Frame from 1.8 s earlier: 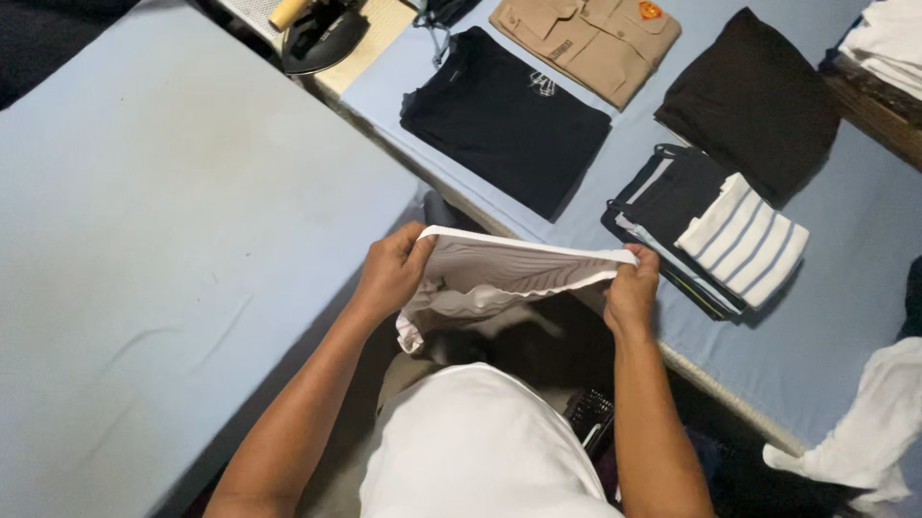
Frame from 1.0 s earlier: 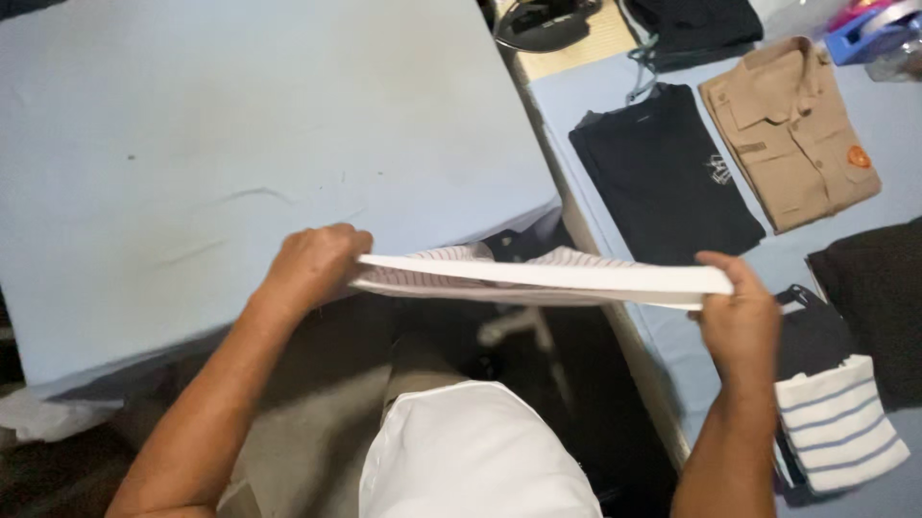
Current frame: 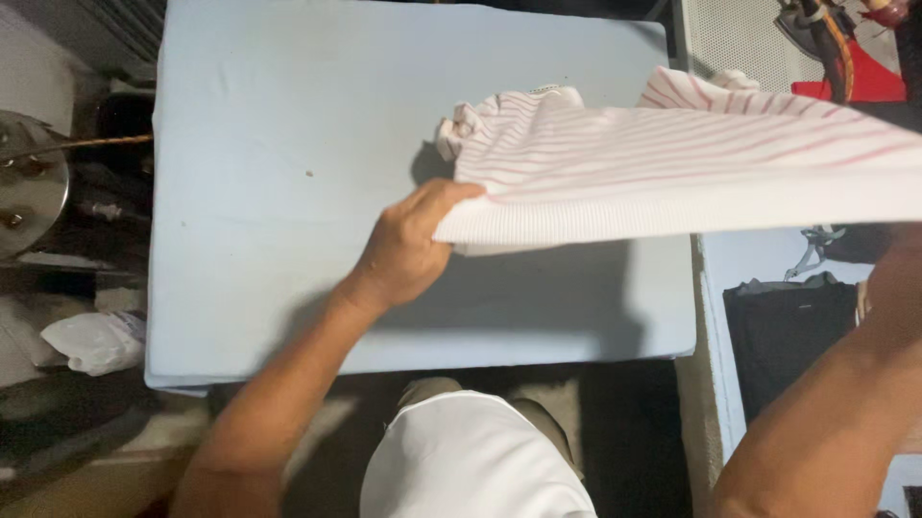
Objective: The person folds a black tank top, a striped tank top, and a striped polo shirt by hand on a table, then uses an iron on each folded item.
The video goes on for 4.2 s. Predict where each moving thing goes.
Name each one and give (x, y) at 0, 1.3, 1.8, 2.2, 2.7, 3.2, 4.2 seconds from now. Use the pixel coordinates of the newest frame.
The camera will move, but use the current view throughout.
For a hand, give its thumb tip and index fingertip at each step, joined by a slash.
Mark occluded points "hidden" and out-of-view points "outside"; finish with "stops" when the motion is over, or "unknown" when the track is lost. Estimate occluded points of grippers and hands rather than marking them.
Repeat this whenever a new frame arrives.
white polo shirt with pink stripes: (648, 165) (578, 247) (536, 177) (396, 191) (393, 196) (420, 221) (466, 205)
left hand: (431, 230)/(471, 189) (510, 305)/(509, 297) (576, 334)/(570, 322) (422, 333)/(427, 344) (412, 315)/(404, 331) (417, 357)/(397, 382) (501, 133)/(510, 121)
right hand: outside/(901, 244) (758, 242)/(747, 236) outside (402, 272)/(390, 254) (516, 195)/(526, 199) (576, 259)/(586, 260) (608, 232)/(612, 234)

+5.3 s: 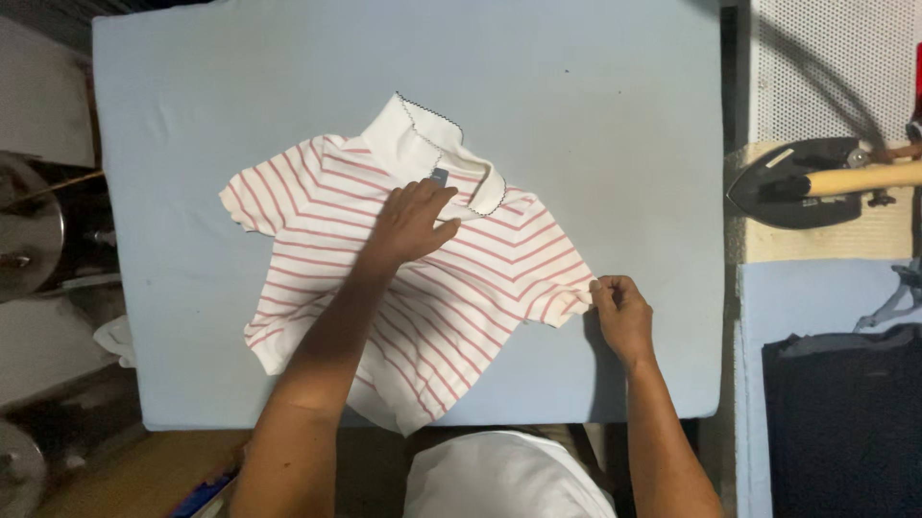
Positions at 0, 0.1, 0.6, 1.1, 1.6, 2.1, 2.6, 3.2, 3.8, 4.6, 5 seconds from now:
white polo shirt with pink stripes: (403, 276) (402, 276) (418, 276) (411, 280) (420, 274) (400, 277) (406, 273) (403, 264) (393, 259) (388, 260) (396, 257)
left hand: (452, 220)/(451, 192) (439, 198)/(436, 191) (435, 218)/(439, 207) (423, 231)/(419, 224) (399, 121)/(394, 121) (374, 133)/(381, 146) (342, 112)/(351, 122) (469, 182)/(462, 169) (498, 163)/(487, 161) (501, 164)/(490, 154) (504, 166)/(492, 152)
right hand: (598, 283)/(602, 286) (597, 277)/(605, 274) (459, 223)/(469, 211) (472, 211)/(470, 198) (470, 164)/(460, 149) (469, 164)/(467, 155) (478, 154)/(482, 152) (608, 265)/(615, 262) (600, 298)/(606, 298) (554, 331)/(557, 338) (586, 287)/(601, 287)

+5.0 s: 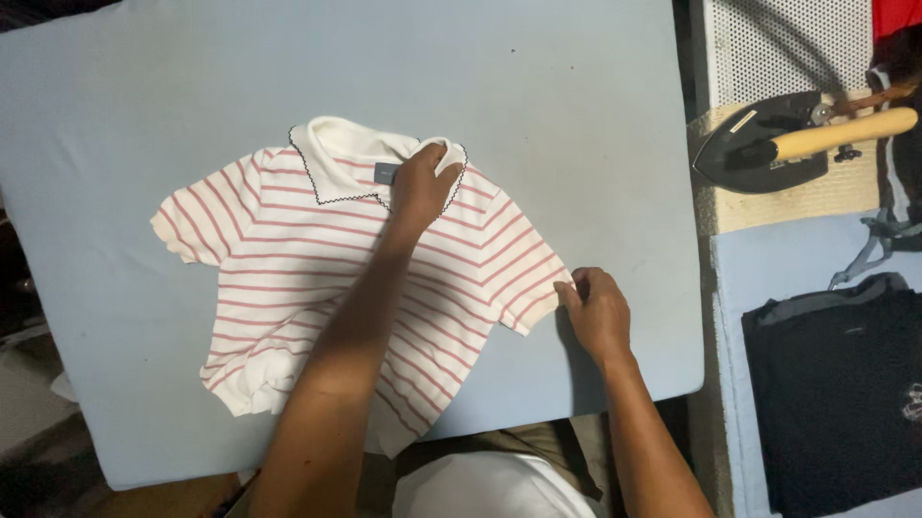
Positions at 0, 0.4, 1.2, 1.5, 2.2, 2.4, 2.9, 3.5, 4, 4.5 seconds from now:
black iron with yellow handle: (768, 145) (768, 145) (768, 145) (768, 146) (515, 230) (501, 221) (498, 226) (536, 344) (577, 273) (768, 174)
left hand: (458, 164)/(444, 150) (506, 316)/(493, 310) (518, 338)/(514, 328) (570, 353)/(569, 296) (482, 358)/(468, 329) (475, 371)/(463, 355) (450, 378)/(449, 376) (461, 377)/(451, 373) (463, 369)/(455, 365) (473, 365)/(462, 359)
right hand: (560, 283)/(575, 281) (505, 267)/(505, 244) (609, 259)/(614, 218) (806, 156)/(808, 119) (518, 224)/(531, 201) (489, 207)/(508, 191) (483, 204)/(509, 192) (540, 354)/(543, 338) (557, 270)/(579, 260) (739, 158)/(779, 160)

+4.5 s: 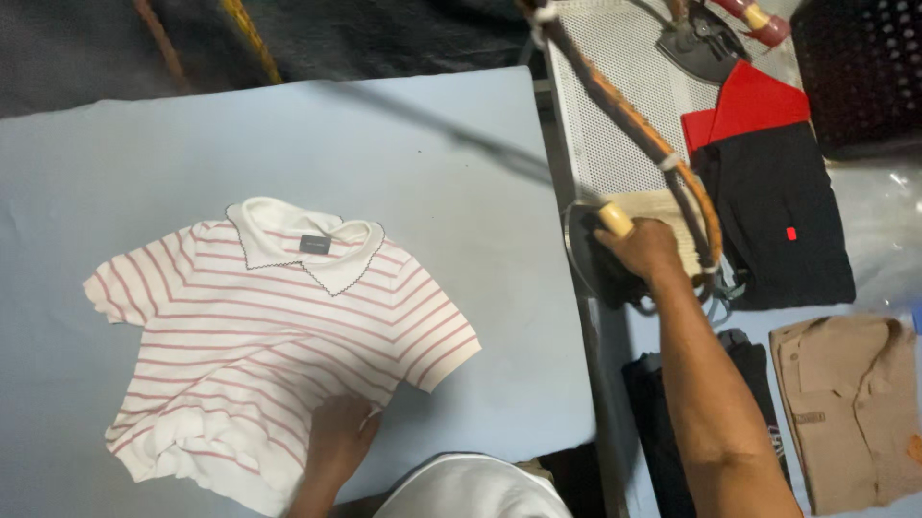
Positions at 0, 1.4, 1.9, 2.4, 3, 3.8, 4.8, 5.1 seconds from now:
white polo shirt with pink stripes: (269, 345) (205, 403) (228, 444) (232, 267) (279, 287) (290, 290) (295, 280) (299, 284)
black iron with yellow handle: (612, 248) (641, 216) stops
left hand: (379, 417)/(369, 412) (254, 431)/(255, 401) (92, 465)/(99, 435) outside (299, 438)/(290, 443) (322, 426)/(309, 422) (434, 357)/(435, 335) (468, 357)/(458, 312)
right hand: (596, 235)/(630, 238) (302, 381)/(295, 348) (301, 308)/(281, 289) (429, 309)/(407, 311) (460, 351)/(475, 333) (449, 356)/(470, 346) (457, 333)/(480, 332) (516, 306)/(525, 290)

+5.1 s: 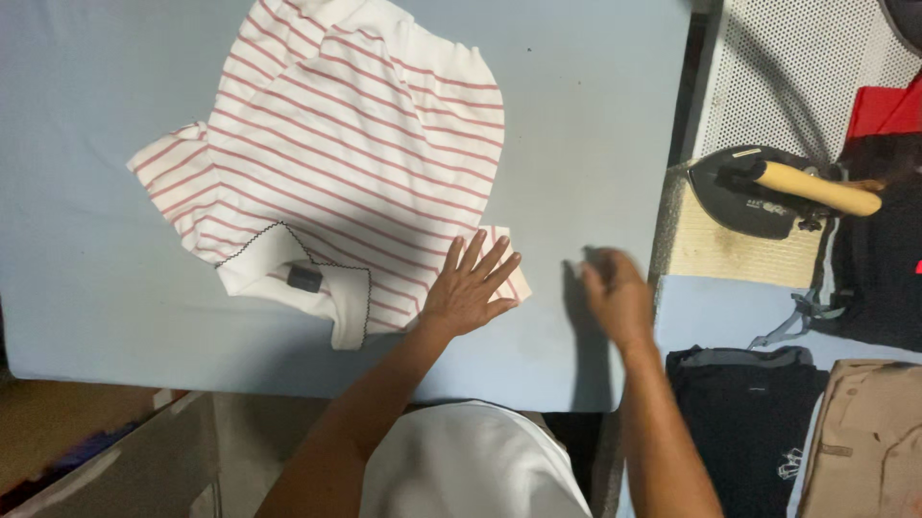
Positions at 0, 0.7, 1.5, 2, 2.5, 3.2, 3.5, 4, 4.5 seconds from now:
white polo shirt with pink stripes: (350, 165) (350, 165) (341, 182) (336, 176) (344, 181) (344, 167) (345, 173) (347, 183) (340, 178)
black iron with yellow handle: (752, 191) (724, 203) (414, 314) (392, 325) (499, 280) (634, 247) (730, 241) (725, 248) (709, 205)
left hand: (517, 304)/(518, 254) (417, 363)/(407, 341) (330, 345)/(319, 334) (321, 350)/(318, 335) (325, 345)/(324, 333) (322, 337)/(323, 331) (327, 334)/(326, 328) (295, 342)/(290, 335) (187, 272)/(193, 253)
right hand: (587, 266)/(602, 250) (737, 215)/(756, 196) (408, 320)/(409, 302) (379, 337)/(385, 325) (501, 269)/(508, 251) (633, 234)/(657, 243) (730, 218)/(765, 236) (715, 229)/(746, 218) (382, 338)/(363, 319)

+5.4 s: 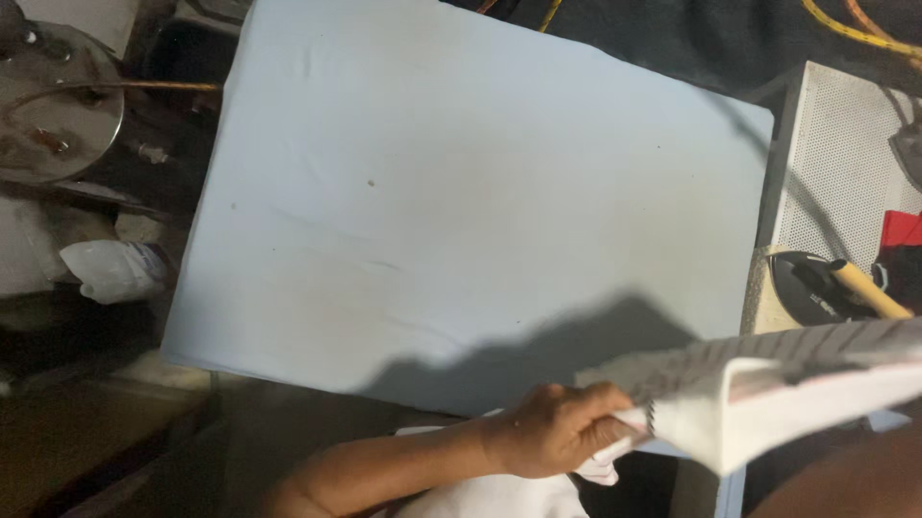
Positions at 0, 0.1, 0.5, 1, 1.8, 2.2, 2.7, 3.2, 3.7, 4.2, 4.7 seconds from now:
white polo shirt with pink stripes: (749, 388) (739, 338) (524, 211) (515, 214) (534, 255) (537, 261) (534, 246) (525, 256) (529, 247) (540, 248) (558, 243)
left hand: (627, 429)/(625, 411) (581, 376)/(580, 368) (402, 272)/(406, 275) (433, 310)/(423, 320) (404, 270)/(392, 277) (481, 129)/(468, 117) (403, 200)/(384, 214) (417, 282)/(395, 281) (403, 281)/(385, 272) (452, 290)/(443, 283) (467, 372)/(484, 347)

